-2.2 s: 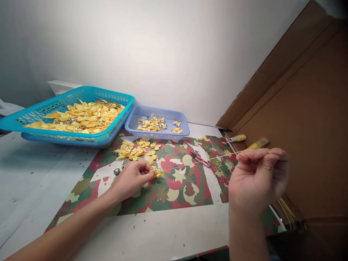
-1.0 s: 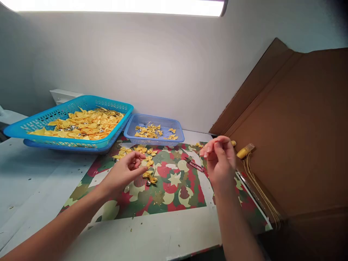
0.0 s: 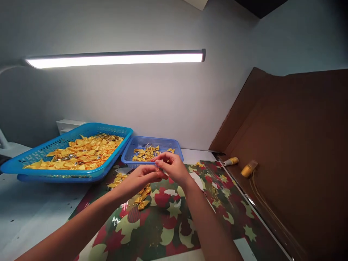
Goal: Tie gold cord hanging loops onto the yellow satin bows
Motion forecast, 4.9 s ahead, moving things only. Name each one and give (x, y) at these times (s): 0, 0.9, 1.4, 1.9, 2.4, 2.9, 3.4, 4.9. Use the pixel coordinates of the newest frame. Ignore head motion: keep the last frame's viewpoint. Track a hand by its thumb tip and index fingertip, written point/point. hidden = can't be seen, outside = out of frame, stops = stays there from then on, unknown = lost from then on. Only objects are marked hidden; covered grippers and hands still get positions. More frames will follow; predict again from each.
yellow satin bow with silver heart charm: (142, 203) (143, 213) (142, 213) (143, 213) (143, 213) (142, 213) (144, 214) (149, 211)
thin gold cord piece: (154, 173) (158, 165) (151, 166) (153, 165) (151, 175) (157, 175) (163, 175) (174, 198)
left hand: (163, 174)/(164, 178) (157, 162)/(150, 176) (150, 159)/(150, 169) (156, 169)/(146, 189) (156, 168)/(153, 187) (162, 172)/(169, 160) (156, 167)/(156, 172) (168, 201)/(158, 207)
right hand: (155, 160)/(155, 160) (162, 157)/(162, 153) (155, 159)/(151, 149) (158, 155)/(152, 159) (157, 164)/(154, 162) (159, 168)/(163, 171) (175, 165)/(178, 169) (186, 185)/(188, 189)

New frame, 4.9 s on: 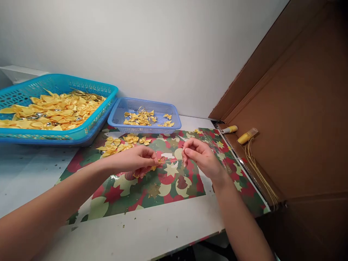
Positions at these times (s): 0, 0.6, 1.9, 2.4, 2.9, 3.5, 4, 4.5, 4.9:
yellow satin bow with silver heart charm: (142, 173) (164, 178) (165, 178) (164, 178) (166, 177) (167, 174) stops
thin gold cord piece: (170, 161) (167, 162) (165, 169) (163, 170) (167, 166) (168, 166) (169, 165) (169, 164) (170, 163)
left hand: (163, 163)/(153, 168) (168, 161)/(163, 165) (162, 165)/(161, 168) (160, 171)/(159, 173) (163, 167)/(163, 170) (160, 169)/(161, 170) (163, 167)/(162, 172) (165, 159)/(164, 163) (175, 161)/(166, 165)
right hand: (183, 148)/(185, 153) (180, 159)/(181, 161) (189, 152)/(190, 156) (190, 148)/(192, 151) (174, 164)/(173, 161) (175, 164)/(175, 169) (175, 164)/(175, 168) (176, 162)/(175, 166) (174, 160)/(174, 164)

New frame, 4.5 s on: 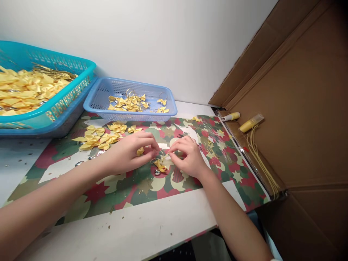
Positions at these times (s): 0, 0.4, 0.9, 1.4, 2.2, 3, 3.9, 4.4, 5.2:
thin gold cord piece: (163, 156) (164, 155) (164, 153) (162, 153) (166, 153) (168, 151) (166, 151) (166, 150) (171, 156)
left hand: (156, 152)/(157, 155) (169, 153)/(160, 158) (163, 155)/(157, 159) (155, 166)/(152, 160) (167, 154)/(163, 157) (168, 153)/(162, 157) (161, 156)/(157, 157) (161, 158)/(162, 154) (165, 167)/(164, 163)
right hand: (171, 154)/(170, 158) (169, 151)/(169, 156) (169, 150)/(169, 155) (169, 151)/(170, 155) (171, 151)/(172, 156) (175, 146)/(174, 151) (176, 146)/(176, 152) (176, 145)/(175, 151) (185, 144)/(181, 144)

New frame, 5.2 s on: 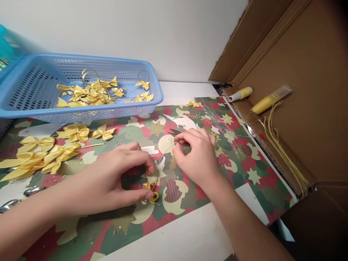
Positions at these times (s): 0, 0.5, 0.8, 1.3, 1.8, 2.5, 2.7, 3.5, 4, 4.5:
yellow satin bow with silver heart charm: (151, 194) (150, 192) (148, 196) (149, 194) (149, 195) (149, 197) (150, 197) (150, 199) (151, 202) (152, 205)
thin gold cord piece: (160, 165) (155, 175) (153, 175) (153, 178) (154, 172) (158, 171) (158, 171) (156, 173) stops
left hand: (151, 185)/(151, 178) (148, 186)/(144, 192) (147, 177)/(141, 187) (156, 172)/(155, 164) (154, 176)/(151, 165) (154, 178)/(145, 169) (154, 177)/(145, 169) (148, 182)/(146, 172) (149, 180)/(149, 169) (148, 184)/(149, 171)
right hand: (179, 144)/(175, 144) (159, 164)/(158, 166) (156, 166)/(159, 171) (157, 164)/(160, 173) (162, 159)/(164, 168) (164, 154)/(166, 162) (165, 152)/(166, 161) (162, 156)/(162, 163) (162, 154)/(163, 162) (163, 152)/(163, 160)

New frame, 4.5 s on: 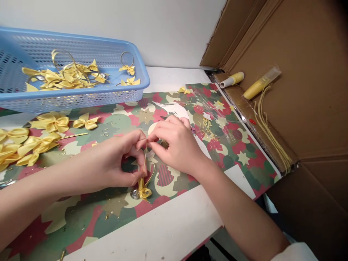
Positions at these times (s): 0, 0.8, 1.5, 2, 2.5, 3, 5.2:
yellow satin bow with silver heart charm: (143, 190) (142, 185) (135, 198) (132, 195) (131, 195) (132, 195) (139, 190)
thin gold cord piece: (147, 161) (147, 173) (138, 177) (135, 178) (132, 178) (131, 180) (135, 177)
left hand: (139, 171)/(138, 159) (144, 182)/(142, 176) (125, 193)/(128, 203) (131, 192)/(129, 185) (130, 191)/(132, 183) (127, 182)/(134, 186) unknown
right hand: (152, 139)/(153, 148) (157, 163)/(155, 168) (144, 187)/(144, 180) (138, 192)/(143, 180) (139, 176)/(132, 187) (134, 174)/(135, 182) (137, 163)/(141, 173)

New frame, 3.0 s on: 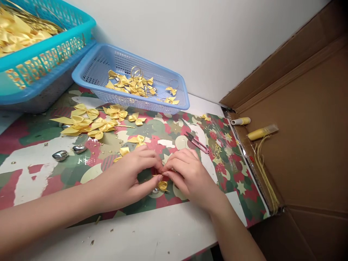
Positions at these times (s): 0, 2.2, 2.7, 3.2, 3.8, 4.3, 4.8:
yellow satin bow with silver heart charm: (162, 186) (164, 184) (165, 181) (166, 175) (167, 174) (168, 175) (170, 175)
thin gold cord piece: (162, 173) (163, 172) (164, 170) (164, 166) (166, 163) (166, 164) (168, 160)
right hand: (166, 169)/(164, 176) (167, 162)/(167, 171) (169, 161)/(168, 170) (168, 162)/(167, 169) (173, 156)/(172, 165) (172, 157)/(170, 166) (174, 155)/(174, 163)

